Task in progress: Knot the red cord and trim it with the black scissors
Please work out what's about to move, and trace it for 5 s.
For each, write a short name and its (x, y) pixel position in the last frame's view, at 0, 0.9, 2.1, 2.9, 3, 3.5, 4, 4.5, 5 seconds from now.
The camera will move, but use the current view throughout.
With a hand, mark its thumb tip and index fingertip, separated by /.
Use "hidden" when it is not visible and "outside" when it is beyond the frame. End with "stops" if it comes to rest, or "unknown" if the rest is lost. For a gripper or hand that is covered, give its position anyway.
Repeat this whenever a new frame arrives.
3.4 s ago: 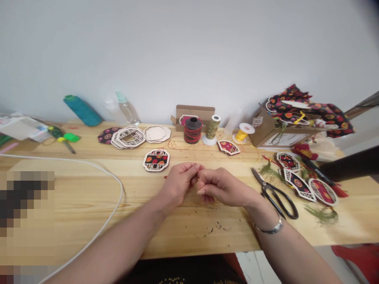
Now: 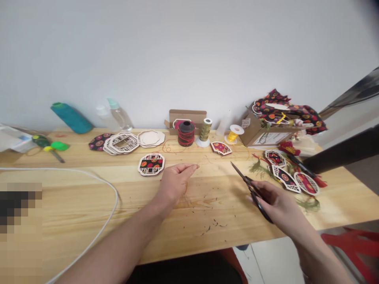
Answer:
black scissors: (256, 194) (226, 191) (256, 188) stops
thin red cord: (197, 167) (199, 169) (191, 173) (183, 174) (183, 174) (185, 173) (185, 175) (193, 170) (187, 176)
left hand: (199, 166)/(199, 166) (201, 168)/(203, 168) (195, 166)/(196, 164) (189, 161)/(190, 162) (188, 160)/(190, 162) (188, 160)/(191, 159) (190, 161)/(194, 159) (195, 164)/(198, 163) (191, 161)/(194, 161)
right hand: (249, 196)/(247, 187) (221, 182)/(216, 199) (258, 187)/(263, 192) (211, 179)/(209, 183) (205, 177)/(205, 182) (215, 181)/(213, 185) (204, 176)/(209, 177) (201, 177)/(202, 182) (204, 176)/(205, 178)

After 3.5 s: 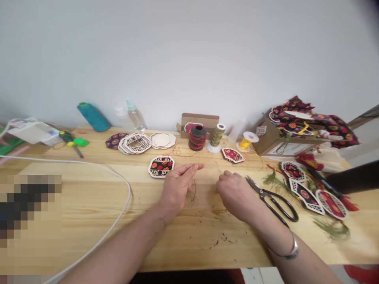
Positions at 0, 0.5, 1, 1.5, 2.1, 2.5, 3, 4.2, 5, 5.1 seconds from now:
thin red cord: (195, 178) (196, 180) (204, 176) (197, 182) (212, 175) (207, 172) (195, 182) (203, 172) stops
left hand: (199, 165)/(202, 164) (202, 166)/(205, 164) (207, 170)/(209, 168) (203, 167)/(205, 166) (210, 174)/(212, 174) (205, 169)/(208, 168) (196, 162)/(197, 164) (204, 170)/(204, 173) stops
right hand: (226, 190)/(223, 193) (214, 182)/(219, 184) (212, 184)/(213, 189) (213, 182)/(214, 185) (214, 174)/(215, 180) (212, 176)/(211, 181) (205, 189)/(204, 193) (210, 170)/(208, 172) (206, 177)/(209, 180) (207, 175)/(211, 179)

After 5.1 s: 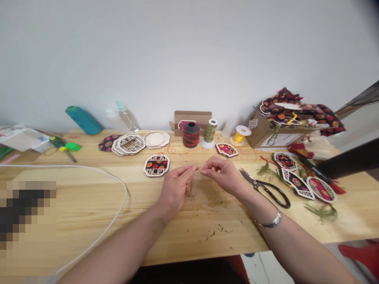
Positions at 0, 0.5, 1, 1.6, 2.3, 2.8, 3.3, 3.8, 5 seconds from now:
thin red cord: (198, 170) (200, 171) (199, 171) (199, 170) (207, 166) (216, 170) (197, 180) (192, 183) (199, 180)
left hand: (199, 166)/(199, 168) (201, 170)/(203, 171) (201, 171)/(202, 171) (201, 172)/(205, 171) (201, 173)/(205, 175) (210, 178)/(217, 189) (204, 172)/(203, 180) (196, 168)/(198, 172) (197, 170)/(199, 174)
right hand: (201, 171)/(204, 174) (203, 167)/(206, 171) (208, 161)/(208, 164) (201, 171)/(199, 168) (221, 152)/(224, 157) (219, 155)/(219, 159) (202, 183)/(197, 189) (197, 210)/(194, 219) (201, 181)/(205, 190)

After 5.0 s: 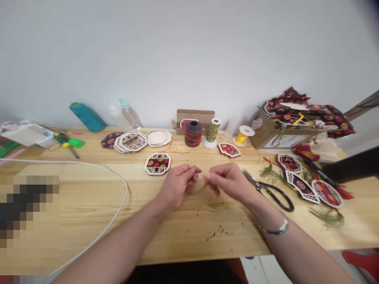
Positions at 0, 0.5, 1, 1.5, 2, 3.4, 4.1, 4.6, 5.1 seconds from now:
thin red cord: (200, 180) (199, 171) (200, 171) (197, 172) (187, 176) (186, 175) (189, 177) (191, 175) (195, 176)
left hand: (198, 169)/(200, 173) (203, 173)/(200, 186) (203, 171)/(201, 179) (200, 168)/(197, 176) (190, 159)/(188, 163) (190, 160)/(189, 167) (194, 164)/(194, 169) (196, 166)/(196, 172) (197, 166)/(197, 174)
right hand: (202, 181)/(206, 190) (201, 171)/(200, 171) (200, 167)/(203, 171) (199, 159)/(199, 164) (198, 134)/(196, 133) (264, 62)/(261, 65) (230, 131)/(231, 126) (214, 125)/(213, 115) (263, 187)/(266, 188)

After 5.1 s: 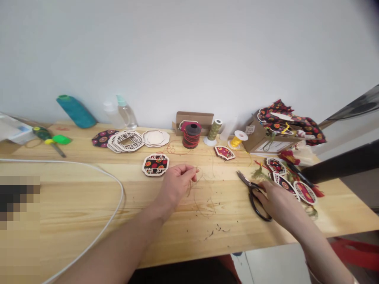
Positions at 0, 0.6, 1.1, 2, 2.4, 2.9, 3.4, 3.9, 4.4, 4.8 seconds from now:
black scissors: (255, 195) (257, 212) (229, 211) (228, 201) (228, 200) (225, 261) (257, 187) stops
left hand: (198, 168)/(198, 175) (201, 171)/(201, 177) (201, 170)/(198, 180) (204, 175)/(203, 185) (204, 175)/(203, 185) (191, 160)/(190, 164) (191, 160)/(191, 163) (191, 159)/(192, 164) (199, 166)/(198, 170) (196, 164)/(196, 168)
right hand: (255, 187)/(257, 188) (253, 215)/(240, 214) (221, 205)/(216, 221) (221, 192)/(213, 210) (221, 192)/(219, 211) (227, 258)/(224, 251) (253, 186)/(253, 184) (203, 183)/(202, 187) (209, 165)/(209, 171) (198, 180)/(198, 187)

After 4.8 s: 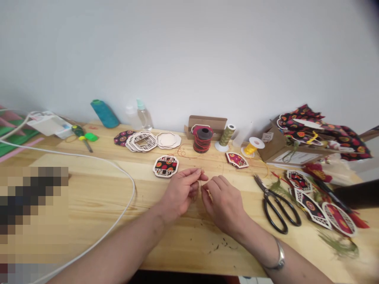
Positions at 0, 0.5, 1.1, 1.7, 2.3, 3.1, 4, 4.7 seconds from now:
thin red cord: (200, 183) (200, 182) (207, 175) stops
left hand: (205, 169)/(204, 174) (206, 170)/(205, 176) (208, 172)/(207, 178) (211, 176)/(212, 182) (211, 176)/(210, 183) (212, 178)/(210, 185) (212, 177)/(213, 183) (212, 178)/(209, 188)
right hand: (206, 186)/(206, 193) (206, 188)/(205, 193) (211, 175)/(211, 175) (213, 176)/(215, 182) (216, 169)/(211, 171) (213, 174)/(213, 170) (213, 174)/(215, 178) (215, 170)/(209, 173)

